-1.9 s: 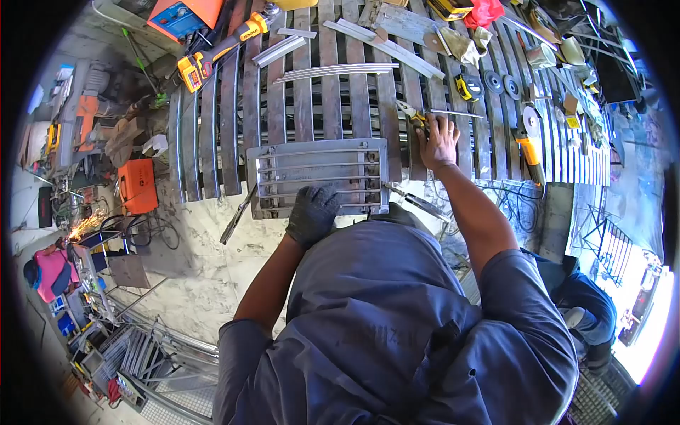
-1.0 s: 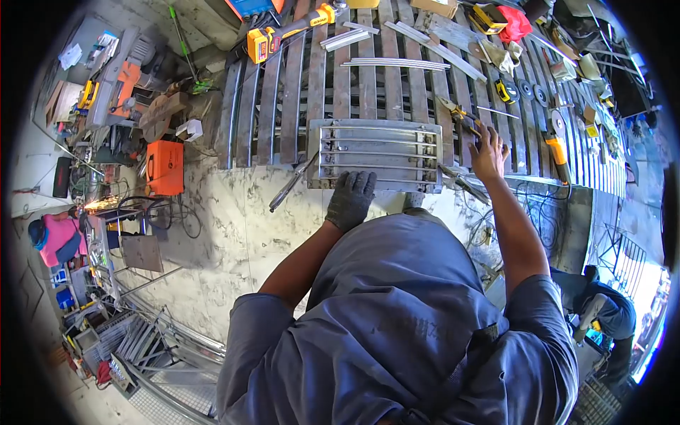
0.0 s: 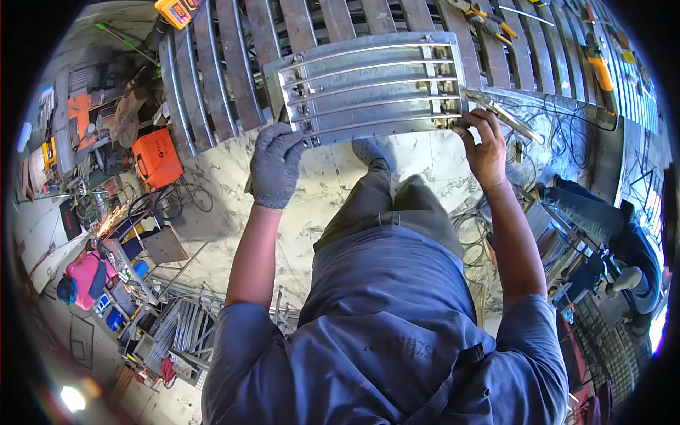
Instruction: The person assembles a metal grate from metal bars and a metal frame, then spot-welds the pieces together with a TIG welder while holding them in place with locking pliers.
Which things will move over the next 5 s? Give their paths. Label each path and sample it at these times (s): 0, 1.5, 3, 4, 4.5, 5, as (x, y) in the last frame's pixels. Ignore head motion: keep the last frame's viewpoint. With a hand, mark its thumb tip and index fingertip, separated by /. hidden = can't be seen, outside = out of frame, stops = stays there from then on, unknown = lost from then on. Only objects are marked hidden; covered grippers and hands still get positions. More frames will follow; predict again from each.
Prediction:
left hand: (303, 145)/(299, 135) (320, 149)/(292, 125) (318, 150)/(297, 128) (315, 147)/(300, 131) (314, 146)/(303, 129) (363, 153)/(360, 126)
right hand: (459, 128)/(466, 117) (388, 133)/(375, 117) (381, 128)/(374, 119) (380, 130)/(370, 121) (382, 130)/(371, 120) (408, 138)/(397, 116)

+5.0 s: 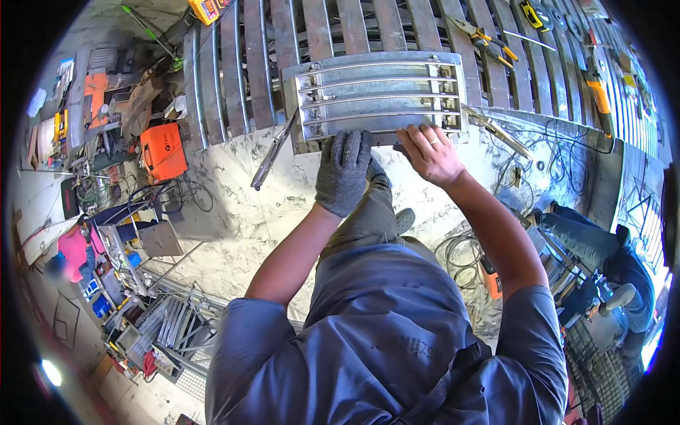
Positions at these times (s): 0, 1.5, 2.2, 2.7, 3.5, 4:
left hand: (367, 160)/(367, 134) (317, 142)/(319, 159) (323, 127)/(316, 132) (320, 182)/(302, 175) (268, 256)/(260, 252) (223, 242)/(217, 237)
right hand: (410, 149)/(401, 127) (453, 137)/(462, 134) (429, 133)/(443, 125) (443, 173)/(452, 156) (380, 224)/(390, 213) (170, 155)/(178, 139)

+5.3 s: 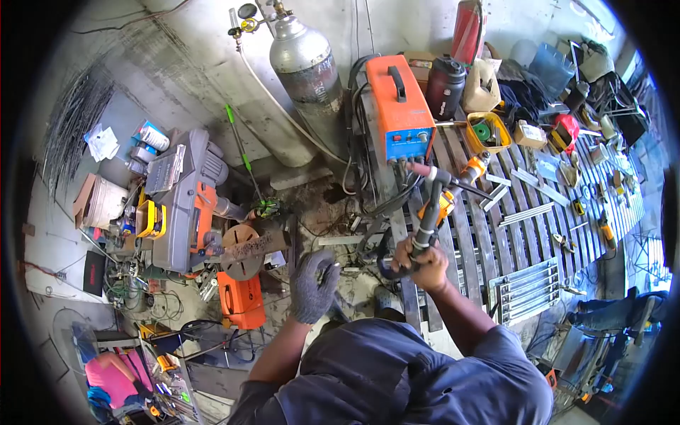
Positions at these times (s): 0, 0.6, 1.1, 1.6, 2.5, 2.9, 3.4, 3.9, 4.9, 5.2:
black TIG welding torch with pink nozzle: (430, 212) (417, 275) (389, 283) (412, 308) (427, 313) (429, 317) (428, 309) (440, 270) (488, 309) (480, 305)
left hand: (337, 267)/(330, 255) (362, 242)/(356, 212) (363, 293)/(379, 234) (397, 311)/(403, 246) (407, 327)/(422, 300) (408, 333)/(422, 305) (414, 317)/(431, 252) (434, 281)/(440, 241) (431, 153)/(423, 144) (420, 137)/(425, 142)
right hand: (422, 258)/(411, 248) (388, 326)/(382, 308) (337, 313)/(335, 286) (417, 332)/(417, 325) (435, 327)/(449, 331) (425, 329)/(439, 333) (434, 327)/(435, 327) (482, 341)/(469, 296) (468, 327)/(475, 331) (465, 326)/(477, 323)

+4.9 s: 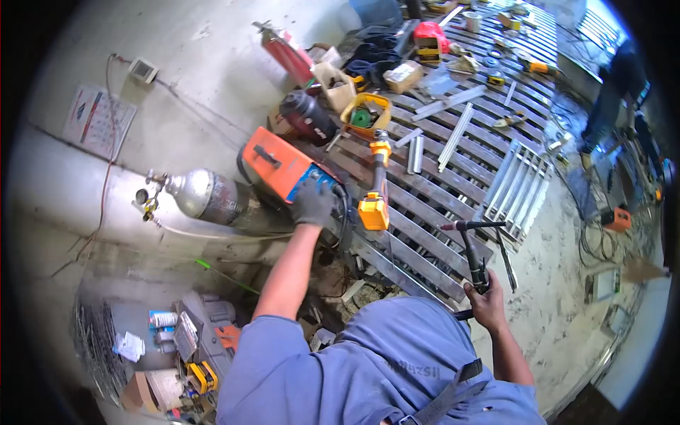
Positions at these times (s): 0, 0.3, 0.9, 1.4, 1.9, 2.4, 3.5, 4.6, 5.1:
black TIG welding torch with pink nozzle: (472, 253) (465, 254) (481, 298) (473, 362) (551, 412) (624, 370) hidden (578, 149) (552, 151)
left hand: (324, 183)/(314, 182) (320, 172)/(327, 171) (156, 165)/(148, 167) (157, 171)/(157, 169) (218, 159)/(209, 144) unknown
right hand: (467, 283)/(478, 280) (468, 282)/(477, 271) (469, 327)/(494, 304) (458, 382)/(485, 372) (526, 424)/(555, 417) unknown

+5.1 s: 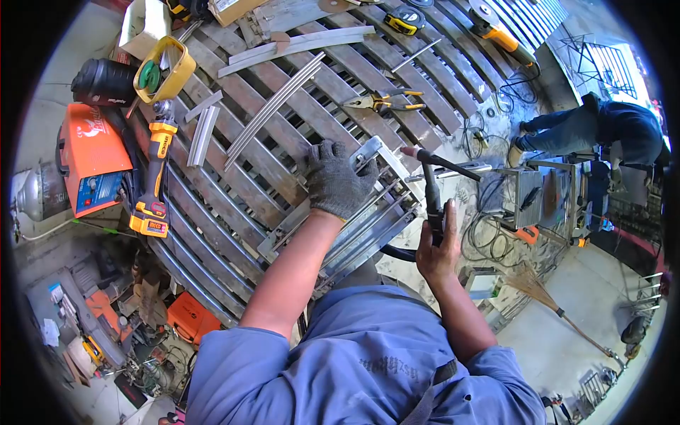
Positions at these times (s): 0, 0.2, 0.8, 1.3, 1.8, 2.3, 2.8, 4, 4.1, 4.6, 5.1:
black TIG welding torch with pink nozzle: (432, 194) (422, 193) (410, 191) (408, 191) (408, 194) (431, 200) (457, 222) (431, 207) (435, 207) (436, 209) (428, 205)
left hand: (371, 162)/(342, 151) (372, 162)/(349, 154) (372, 163)/(349, 154) (373, 163)/(350, 154) (377, 167)/(353, 152) (372, 161)/(348, 155) (374, 177)/(351, 159) (381, 186)/(378, 180) (377, 185)/(372, 179) (361, 200)/(358, 195) (362, 194)/(358, 195)
right hand: (426, 225)/(452, 201) (416, 224)/(440, 200) (408, 223)/(431, 199) (404, 223)/(427, 200) (401, 222)/(421, 197) (420, 228)/(451, 207) (452, 251)/(472, 223) (424, 234)/(449, 212) (428, 235)/(454, 213) (426, 237)/(453, 217) (421, 232)/(445, 211)

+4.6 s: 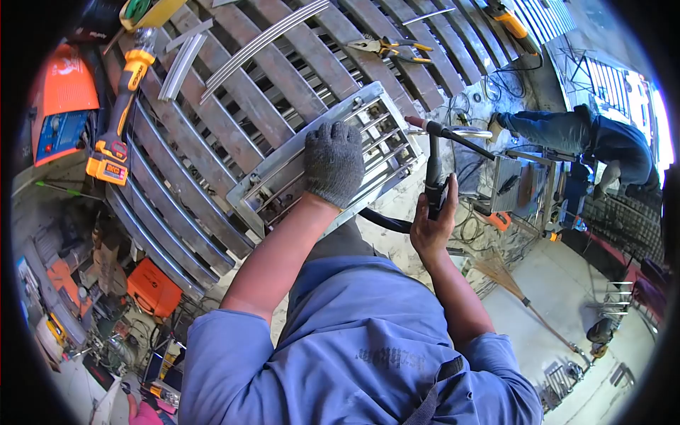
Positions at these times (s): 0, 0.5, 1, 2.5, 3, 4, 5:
black TIG welding torch with pink nozzle: (436, 166) (428, 161) (420, 160) (436, 170) (433, 179) (426, 178) (425, 180)
left hand: (355, 147)/(352, 140) (358, 138)/(353, 139) (360, 137)/(357, 134) (358, 141)/(356, 138) (383, 152)/(377, 150) (378, 152)/(373, 152) (379, 153)/(374, 147)
right hand: (422, 196)/(454, 176) (417, 190)/(447, 169) (411, 187)/(442, 165) (424, 198)/(462, 182) (422, 206)/(452, 187) (415, 205)/(448, 183) (414, 207)/(448, 187)

